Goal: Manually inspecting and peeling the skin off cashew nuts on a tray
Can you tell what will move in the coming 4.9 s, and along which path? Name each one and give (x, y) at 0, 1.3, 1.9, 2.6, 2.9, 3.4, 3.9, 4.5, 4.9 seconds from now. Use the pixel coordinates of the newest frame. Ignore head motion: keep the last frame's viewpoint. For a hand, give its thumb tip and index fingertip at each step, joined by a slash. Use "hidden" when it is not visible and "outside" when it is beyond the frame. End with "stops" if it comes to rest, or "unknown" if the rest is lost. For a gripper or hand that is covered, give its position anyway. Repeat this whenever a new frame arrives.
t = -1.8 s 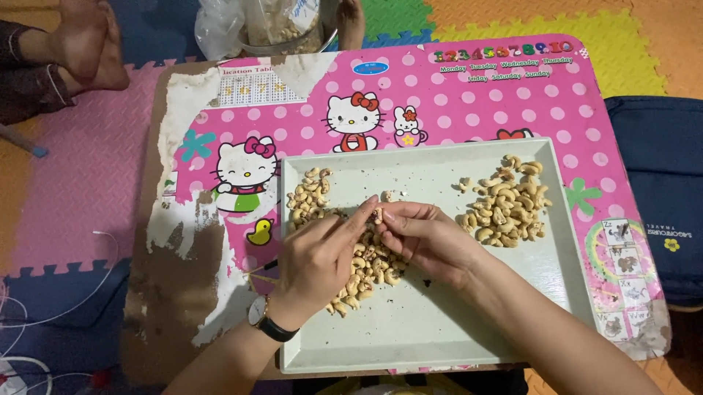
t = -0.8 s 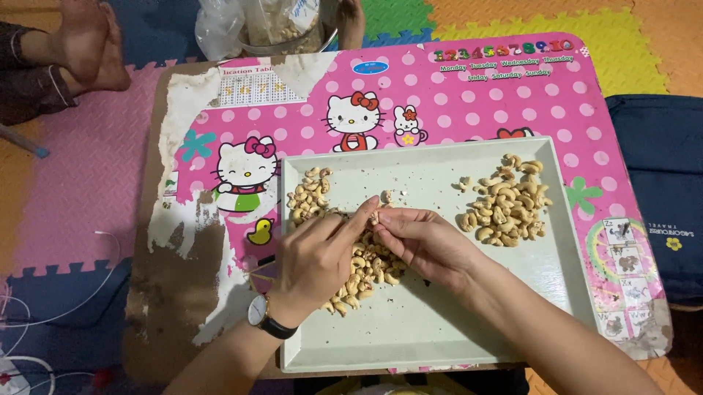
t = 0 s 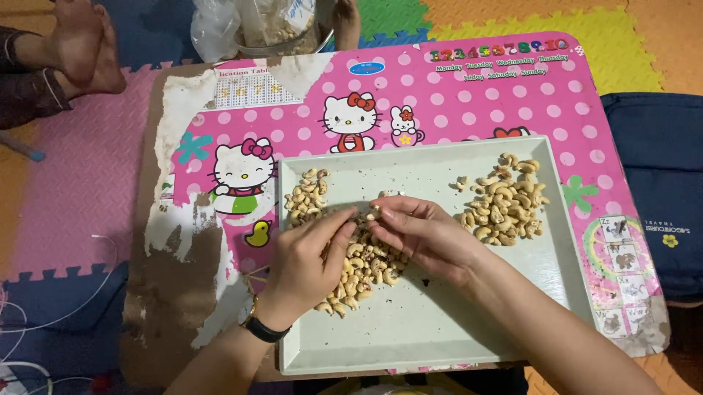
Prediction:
small dark peeling knife: (354, 219) (341, 227) (344, 231) (343, 229) (344, 235) (334, 223) (329, 219) (307, 214) (302, 217)
left hand: (348, 226)/(359, 208) (350, 229)/(373, 210) (351, 229)/(372, 210) (358, 231)/(363, 202) (357, 228)/(344, 244) (337, 221)/(343, 217) (332, 220)/(339, 213) (325, 212)/(338, 208) (320, 208)/(333, 200)
right hand: (388, 213)/(374, 206) (383, 215)/(375, 207) (382, 218)/(376, 207) (383, 214)/(372, 213) (397, 258)/(387, 243) (473, 211)/(465, 201) (488, 203)/(475, 195) (394, 229)/(372, 225) (336, 211)/(334, 210)

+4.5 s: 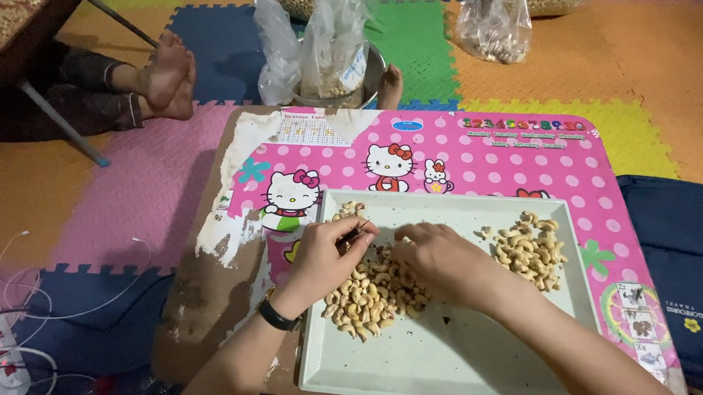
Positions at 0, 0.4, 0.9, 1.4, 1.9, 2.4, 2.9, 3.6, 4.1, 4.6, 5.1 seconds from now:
small dark peeling knife: (350, 235) (346, 237) (365, 232) (386, 247) (389, 252) (388, 255) (379, 248) (384, 253) (376, 249) (388, 249) (389, 254)
cashew nut: hidden hidden (390, 241) (411, 241) (408, 245) stops
left hand: (366, 236)/(377, 234) (362, 231)/(375, 226) (359, 228)/(380, 218) (391, 255)/(403, 224) (391, 259)/(410, 226) (389, 259)/(410, 229) (380, 254)/(410, 226) (383, 258)/(409, 228) (375, 251)/(407, 232) (390, 257)/(403, 225) (391, 261)/(408, 226)
right hand: (421, 261)/(401, 255) (371, 239)/(369, 238) (398, 248)/(388, 237) (421, 244)/(408, 236) (418, 249)/(407, 240) (416, 251)/(407, 244) (416, 252)/(406, 245) (416, 253)/(407, 246) (414, 254)/(404, 250) (417, 252)/(408, 239) (416, 255)/(410, 240)

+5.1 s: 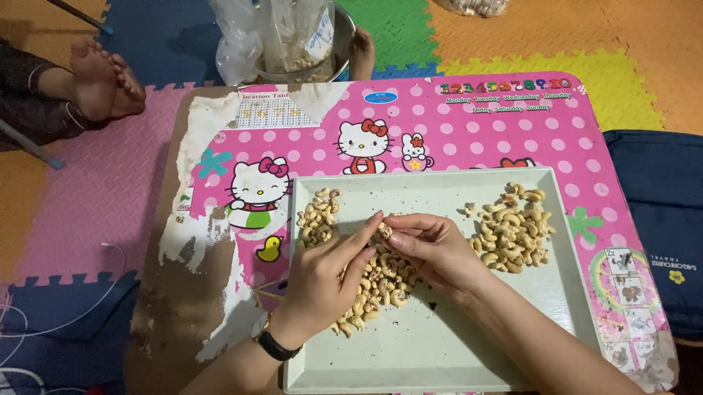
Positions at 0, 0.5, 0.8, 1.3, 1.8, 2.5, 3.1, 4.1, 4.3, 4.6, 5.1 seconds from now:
left hand: (367, 251)/(381, 213) (358, 243)/(381, 215) (364, 248)/(379, 212) (366, 247)/(385, 215) (357, 242)/(380, 216) (368, 254)/(380, 217) (364, 249)/(382, 218) (354, 243)/(384, 221) (359, 250)/(386, 225) (354, 249)/(388, 226) (368, 258)/(387, 226)
right hand: (396, 240)/(389, 223) (397, 243)/(392, 228) (396, 241)/(392, 226) (396, 245)/(393, 229) (393, 246)/(390, 230) (389, 252)/(383, 229) (388, 256)/(385, 238) (389, 254)/(387, 241) (388, 253)/(386, 241) (394, 250)/(383, 235) (393, 248)/(386, 233)

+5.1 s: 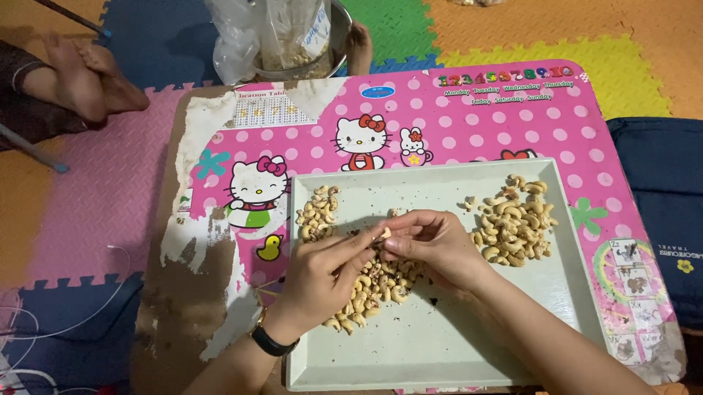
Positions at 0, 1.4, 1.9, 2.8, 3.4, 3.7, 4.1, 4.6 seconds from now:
small dark peeling knife: (367, 246) (359, 246) (364, 245) (362, 239) (333, 238) (347, 233) (339, 238) (329, 233)
left hand: (365, 255)/(383, 222) (354, 247)/(380, 224) (360, 252)/(379, 223) (358, 248)/(374, 215) (349, 232)/(367, 214) (354, 237)/(358, 219) (350, 235)/(341, 243) (343, 228)/(340, 229)
right hand: (392, 244)/(384, 230) (392, 236)/(392, 237) (394, 233)/(391, 230) (392, 241)/(388, 227) (399, 229)/(393, 221) (507, 220)/(499, 203) (400, 259)/(384, 251) (363, 253)/(354, 247)

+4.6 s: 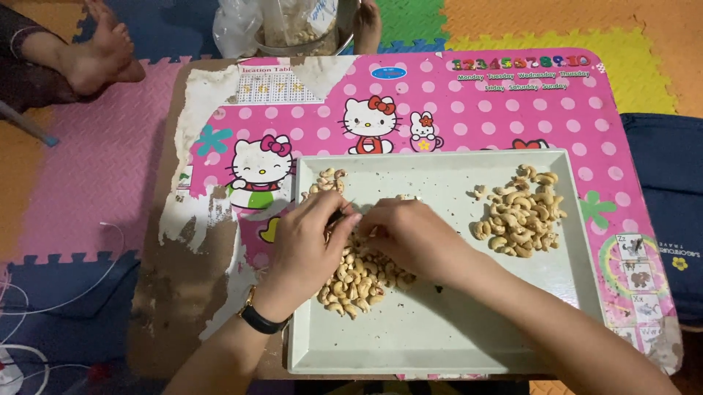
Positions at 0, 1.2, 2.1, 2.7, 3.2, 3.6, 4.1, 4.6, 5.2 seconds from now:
small dark peeling knife: (338, 216) (379, 229) (380, 227) (369, 222) (370, 225) (380, 228) (367, 222) (382, 231) (365, 224)
left hand: (353, 211)/(350, 212) (377, 228)/(398, 196) (374, 227)/(396, 196) (371, 221)/(398, 196) (372, 225)/(396, 199) (375, 229)/(399, 198) (367, 225)/(399, 201) (376, 232)/(399, 205) (370, 229)/(398, 210)
right hand: (371, 238)/(362, 232) (409, 216)/(395, 212) (406, 220)/(392, 212) (405, 219)/(394, 212) (401, 222)/(389, 210) (399, 224)/(387, 210) (397, 230)/(390, 212) (398, 232)/(397, 210) (397, 231)/(398, 206)

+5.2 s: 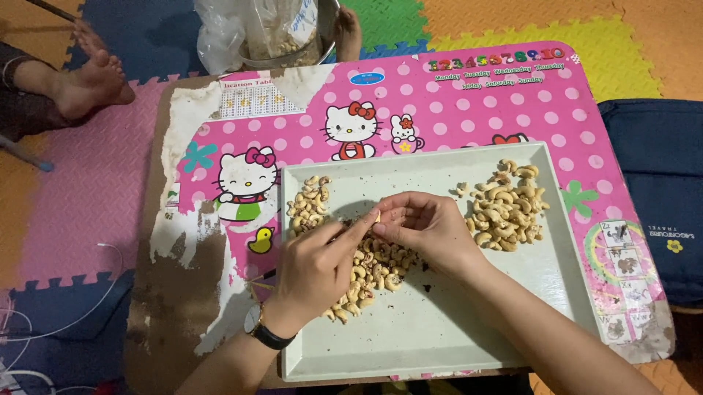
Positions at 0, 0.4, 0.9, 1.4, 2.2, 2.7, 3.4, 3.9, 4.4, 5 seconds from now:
right hand: (379, 234)/(380, 210) (384, 223)/(379, 214) (377, 235)/(384, 226) (376, 235)/(382, 227) (384, 225)/(384, 214) (385, 221)/(385, 213) (383, 221)/(383, 211) (382, 226)/(384, 210) (379, 227)/(380, 201) (381, 231)/(383, 201)

